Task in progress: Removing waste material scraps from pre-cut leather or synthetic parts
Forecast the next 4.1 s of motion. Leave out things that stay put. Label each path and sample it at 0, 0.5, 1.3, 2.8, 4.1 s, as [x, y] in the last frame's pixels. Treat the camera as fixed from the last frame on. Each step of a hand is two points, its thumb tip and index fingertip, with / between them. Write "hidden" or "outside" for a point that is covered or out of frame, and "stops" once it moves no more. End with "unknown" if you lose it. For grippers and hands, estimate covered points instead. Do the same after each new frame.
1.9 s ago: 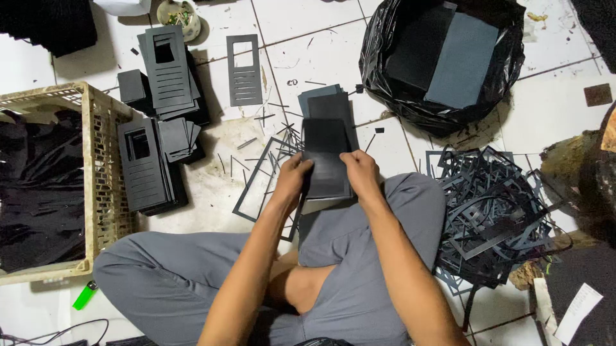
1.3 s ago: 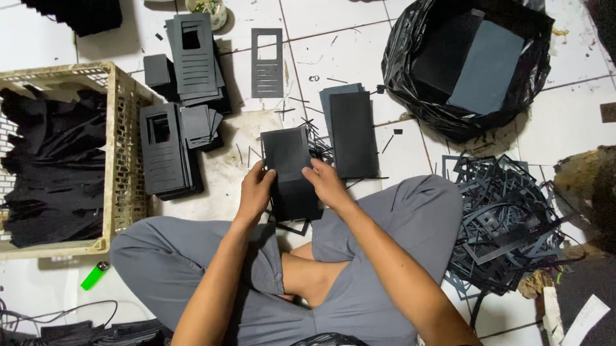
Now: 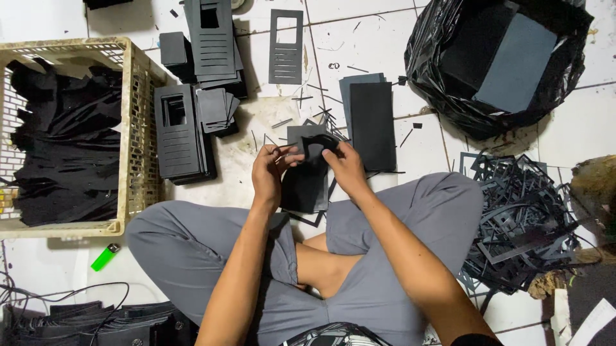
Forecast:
black leather panel with window and card slots: [306, 173] [311, 175] [309, 179] [321, 169] [306, 187]
small square leather cutout: hidden [316, 161] [313, 167] [245, 150] [215, 108]
left hand: [274, 154]/[277, 153] [306, 158]/[301, 151] [292, 154]/[299, 158] [304, 174]/[304, 178] [312, 162]/[306, 166]
right hand: [324, 153]/[328, 148] [330, 146]/[328, 144] [314, 161]/[316, 147] [261, 149]/[260, 140] [328, 158]/[326, 152]

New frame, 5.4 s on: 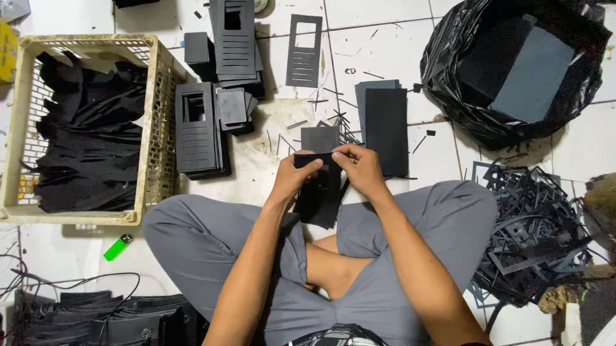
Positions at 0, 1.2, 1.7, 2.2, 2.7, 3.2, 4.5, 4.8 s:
black leather panel with window and card slots: [319, 189] [319, 192] [321, 194] [319, 192] [320, 198] [319, 185] [288, 143] [288, 148]
thin black leather border scrap: [320, 157] [315, 162] [316, 163] [317, 154] [323, 151] [319, 149] [339, 148] [336, 148]
left hand: [323, 162]/[317, 157] [331, 170]/[325, 163] [329, 169]/[326, 164] [313, 148]/[323, 155] [306, 154]/[314, 161] [299, 137]/[298, 133] [277, 138]/[287, 146] [274, 137]/[285, 143]
right hand: [334, 157]/[333, 152] [326, 155]/[327, 154] [341, 146]/[340, 151] [319, 161]/[322, 153] [311, 170]/[313, 173] [326, 165]/[326, 168] [323, 169]/[323, 164] [325, 171]/[318, 162]

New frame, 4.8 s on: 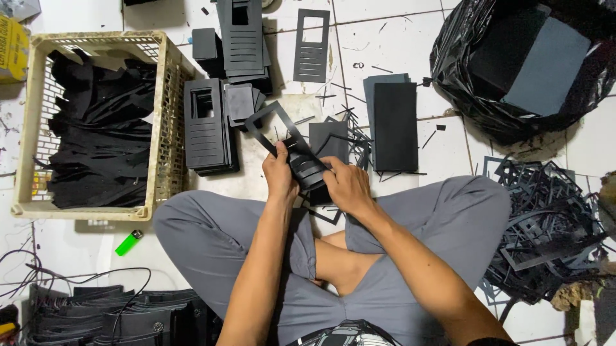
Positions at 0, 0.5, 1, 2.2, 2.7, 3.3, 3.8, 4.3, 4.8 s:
black leather panel with window and card slots: [292, 149] [249, 133] [315, 143] [325, 154] [331, 162] [329, 165] [323, 151] [327, 151] [327, 155]
thin black leather border scrap: [340, 149] [331, 157] [326, 198] [326, 198] hidden hidden hidden hidden hidden
left hand: [278, 139]/[289, 144] [242, 136]/[253, 135] [296, 140]/[312, 141] [328, 157]/[327, 156] [326, 156]/[324, 149] [331, 157]/[328, 159] [329, 158]/[328, 157] [334, 158]/[331, 159] [326, 151]/[323, 160]
right hand: [329, 172]/[321, 162] [355, 164]/[347, 166] [352, 149]/[338, 147] [338, 163]/[335, 162] [343, 156]/[336, 148] [335, 160]/[334, 161] [340, 159]/[340, 165] [338, 160]/[336, 166] [334, 160]/[333, 157]

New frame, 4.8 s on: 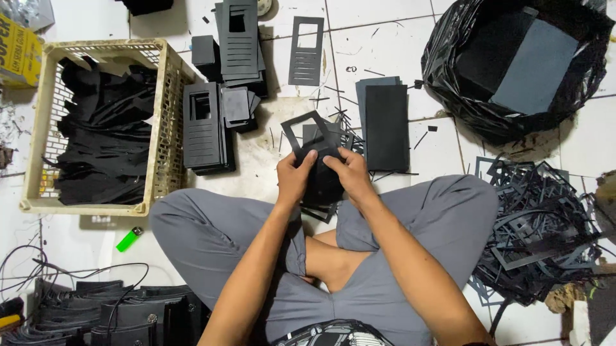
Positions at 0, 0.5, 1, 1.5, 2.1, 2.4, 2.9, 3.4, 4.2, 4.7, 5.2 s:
left hand: [316, 153]/[313, 161] [321, 158]/[322, 157] [317, 150]/[315, 150] [315, 152]/[316, 156] [317, 157]/[315, 156] [319, 154]/[315, 153] [319, 155]/[316, 160] [324, 157]/[321, 160] [316, 150]/[315, 153] [326, 160]/[322, 161] [319, 155]/[318, 152]
right hand: [323, 161]/[323, 158] [328, 160]/[324, 160] [329, 158]/[327, 156] [329, 157]/[331, 142] [330, 157]/[330, 145] [334, 155]/[333, 143] [324, 157]/[326, 150] [333, 160]/[333, 162] [327, 158]/[327, 157] [330, 157]/[329, 153] [339, 154]/[334, 149]

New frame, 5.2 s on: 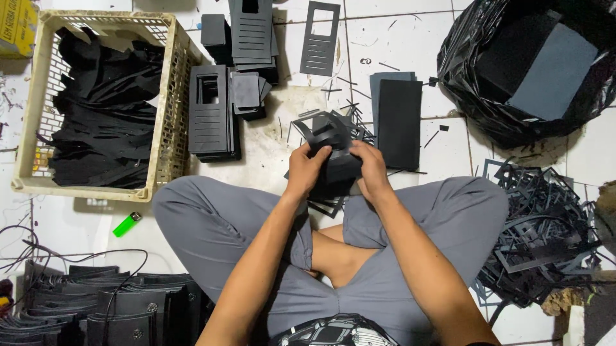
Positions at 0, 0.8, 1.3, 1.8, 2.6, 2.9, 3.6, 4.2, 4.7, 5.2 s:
left hand: [330, 148]/[328, 145] [326, 148]/[320, 144] [329, 149]/[324, 145] [331, 144]/[324, 145] [327, 145]/[331, 148] [328, 145]/[331, 142] [339, 152]/[332, 142] [342, 163]/[341, 154] [332, 148]/[329, 147] [336, 153]/[332, 156]
right hand: [351, 148]/[347, 142] [336, 155]/[336, 152] [336, 157]/[336, 154] [339, 158]/[338, 157] [337, 156]/[342, 147] [347, 150]/[344, 147] [341, 151]/[341, 150] [374, 133]/[369, 131] [341, 153]/[343, 147] [342, 153]/[345, 152]

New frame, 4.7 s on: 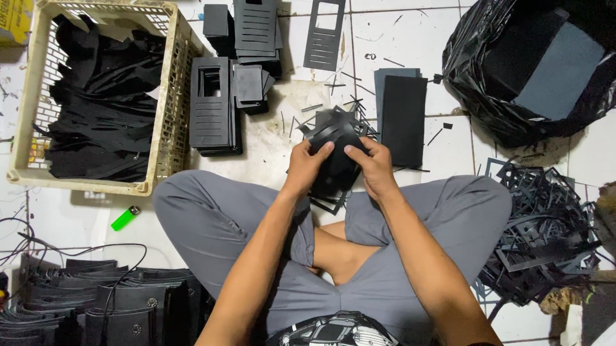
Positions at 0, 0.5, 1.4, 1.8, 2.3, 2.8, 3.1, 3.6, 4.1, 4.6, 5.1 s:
black leather panel with window and card slots: [337, 146] [334, 141] [330, 137] [332, 137] [326, 138] [334, 136] [331, 134] [326, 130] [323, 130] [320, 131] [326, 135]
left hand: [334, 144]/[330, 143] [338, 149]/[334, 152] [330, 138]/[329, 145] [332, 141]/[331, 141] [322, 136]/[322, 133] [338, 147]/[332, 148] [336, 146]/[332, 144] [322, 136]/[325, 136] [329, 140]/[325, 141] [340, 150]/[333, 150] [330, 148]/[325, 145]
right hand: [344, 149]/[345, 143] [344, 149]/[347, 148] [369, 136]/[355, 133] [365, 141]/[353, 136] [360, 142]/[358, 144] [341, 151]/[342, 152] [343, 153]/[346, 156] [346, 147]/[344, 143] [342, 143]/[342, 145] [346, 153]/[342, 152] [342, 148]/[337, 148]

